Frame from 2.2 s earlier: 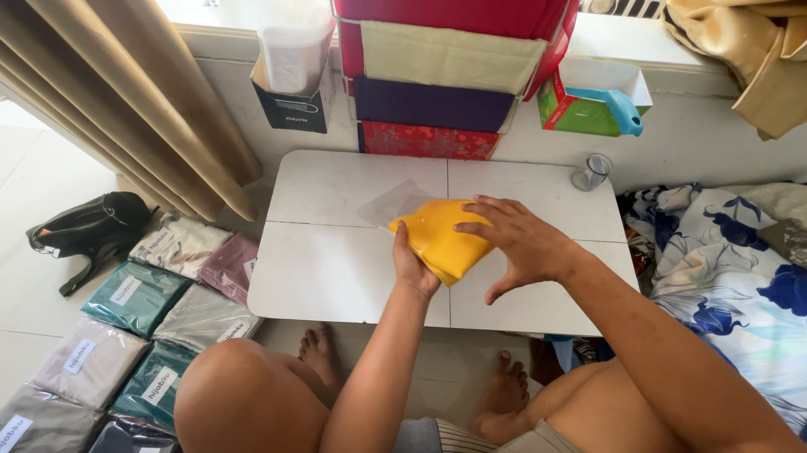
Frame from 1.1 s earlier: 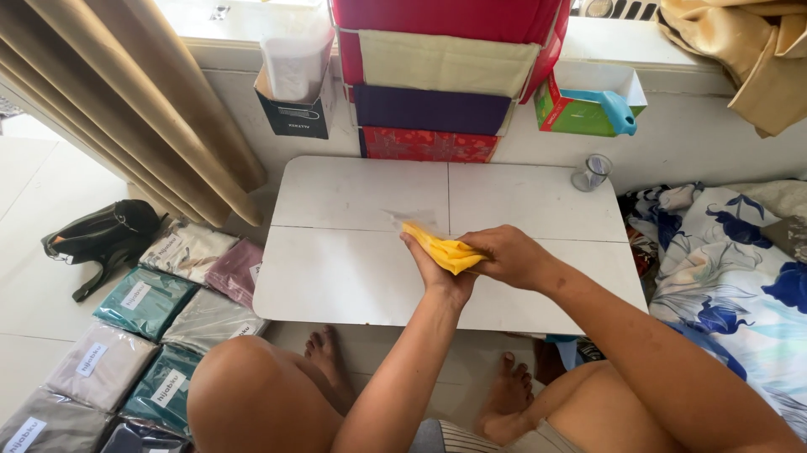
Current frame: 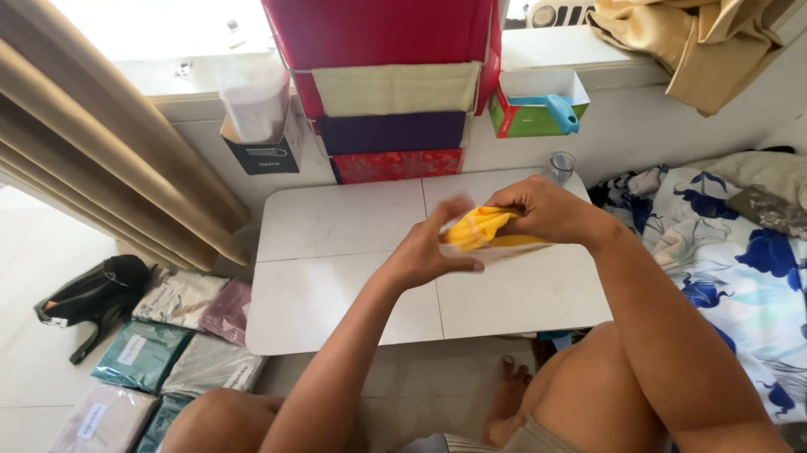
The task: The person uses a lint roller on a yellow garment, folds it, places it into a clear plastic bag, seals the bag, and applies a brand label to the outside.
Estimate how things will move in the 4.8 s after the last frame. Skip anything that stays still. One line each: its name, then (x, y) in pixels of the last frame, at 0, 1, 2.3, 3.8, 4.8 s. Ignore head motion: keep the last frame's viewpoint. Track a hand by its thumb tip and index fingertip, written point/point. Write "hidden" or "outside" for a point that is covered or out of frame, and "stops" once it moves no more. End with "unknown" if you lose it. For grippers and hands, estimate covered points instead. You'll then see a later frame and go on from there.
folded yellow garment: (477, 228) (430, 213) (414, 265) (404, 276) (405, 271)
clear plastic bag: (489, 239) (430, 209) (424, 258) (420, 271) (415, 267)
white hijabku brand label: hidden hidden hidden (559, 170) (466, 246)
left hand: (481, 271)/(467, 204) (412, 205)/(408, 196) (390, 265)/(383, 235) (393, 312)/(398, 287) (391, 304)/(394, 281)
right hand: (488, 233)/(485, 226) (461, 209)/(455, 194) (461, 318)/(477, 321) (576, 163)/(578, 163) (468, 223)/(467, 232)

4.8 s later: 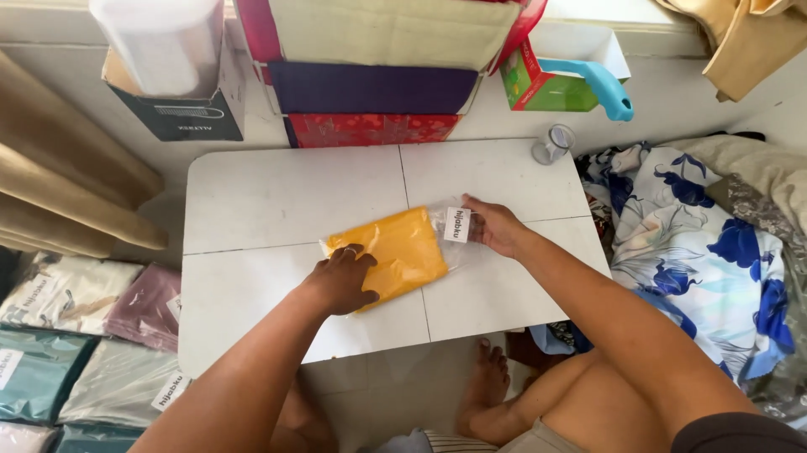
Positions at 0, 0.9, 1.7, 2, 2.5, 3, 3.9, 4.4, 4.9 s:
folded yellow garment: (388, 255) (384, 253) (383, 250) (384, 252) (382, 251) (383, 252) (381, 280) (399, 253) (439, 240)
clear plastic bag: (401, 250) (392, 248) (391, 247) (391, 247) (388, 248) (397, 243) (387, 266) (403, 230) (439, 235)
white hijabku brand label: (458, 224) (425, 244) (416, 247) (413, 245) (403, 248) (402, 249) (392, 265) (409, 247) (444, 247)
left hand: (373, 296)/(373, 265) (368, 290)/(363, 256) (368, 291)/(362, 257) (367, 292)/(364, 257) (364, 293)/(360, 259) (358, 299)/(355, 263) (369, 269)/(333, 249) (387, 236)/(378, 234) (410, 238)/(403, 202)
right hand: (462, 199)/(458, 207) (432, 239)/(433, 228) (422, 239)/(423, 231) (419, 248)/(420, 230) (417, 241)/(412, 226) (468, 239)/(457, 216) (421, 252)/(428, 251) (438, 224)/(432, 209) (477, 219)/(473, 204)

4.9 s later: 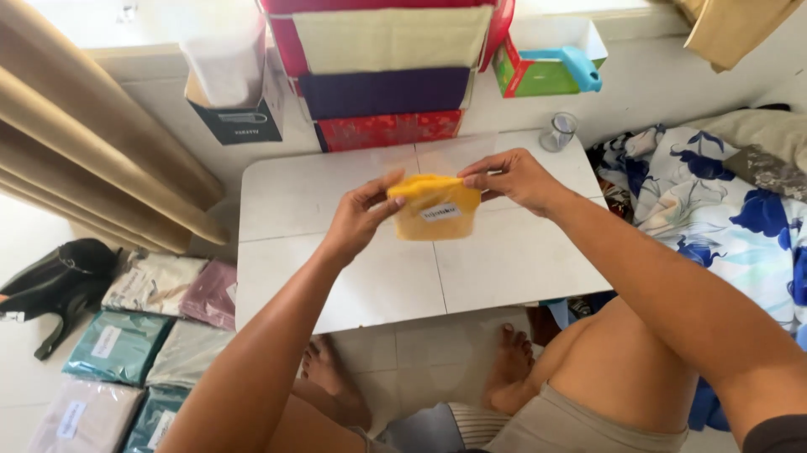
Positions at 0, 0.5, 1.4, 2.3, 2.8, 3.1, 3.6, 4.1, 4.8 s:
folded yellow garment: (434, 206) (427, 216) (432, 217) (437, 220) (434, 218) (437, 223) (422, 250) stops
clear plastic bag: (434, 201) (426, 203) (430, 198) (437, 207) (435, 216) (436, 225) (422, 250) stops
white hijabku brand label: (439, 211) (430, 235) (437, 234) (438, 239) (441, 240) (451, 250) (444, 265) hidden hidden
left hand: (407, 204)/(402, 176) (395, 196)/(392, 183) (390, 191)/(397, 199) (410, 217)/(412, 184) (411, 229)/(405, 197) (409, 217)/(399, 217) (397, 235)/(390, 244) stops
right hand: (465, 185)/(462, 174) (464, 193)/(460, 181) (474, 177)/(467, 182) (475, 186)/(471, 178) (465, 215)/(466, 183) (464, 191)/(459, 188) (415, 231)/(418, 194) (399, 257)/(398, 222) (399, 259)/(397, 223)

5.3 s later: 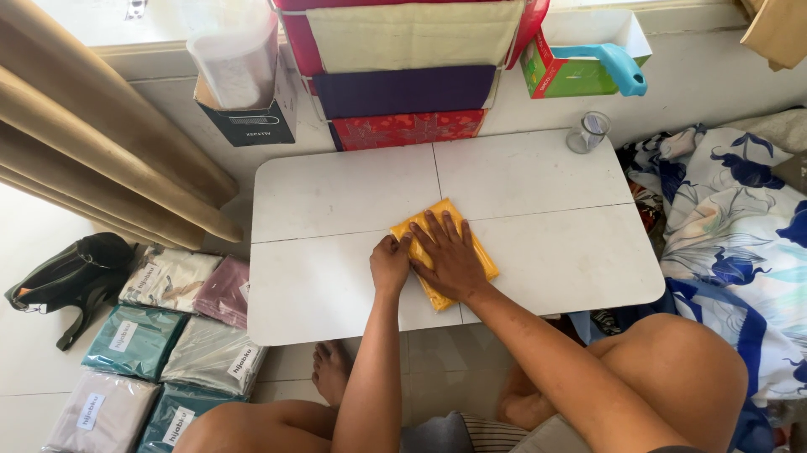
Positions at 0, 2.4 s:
folded yellow garment: (443, 253) outside
clear plastic bag: (443, 253) outside
left hand: (409, 238)/(406, 251) outside
right hand: (411, 264)/(412, 227) (403, 227)/(391, 217)

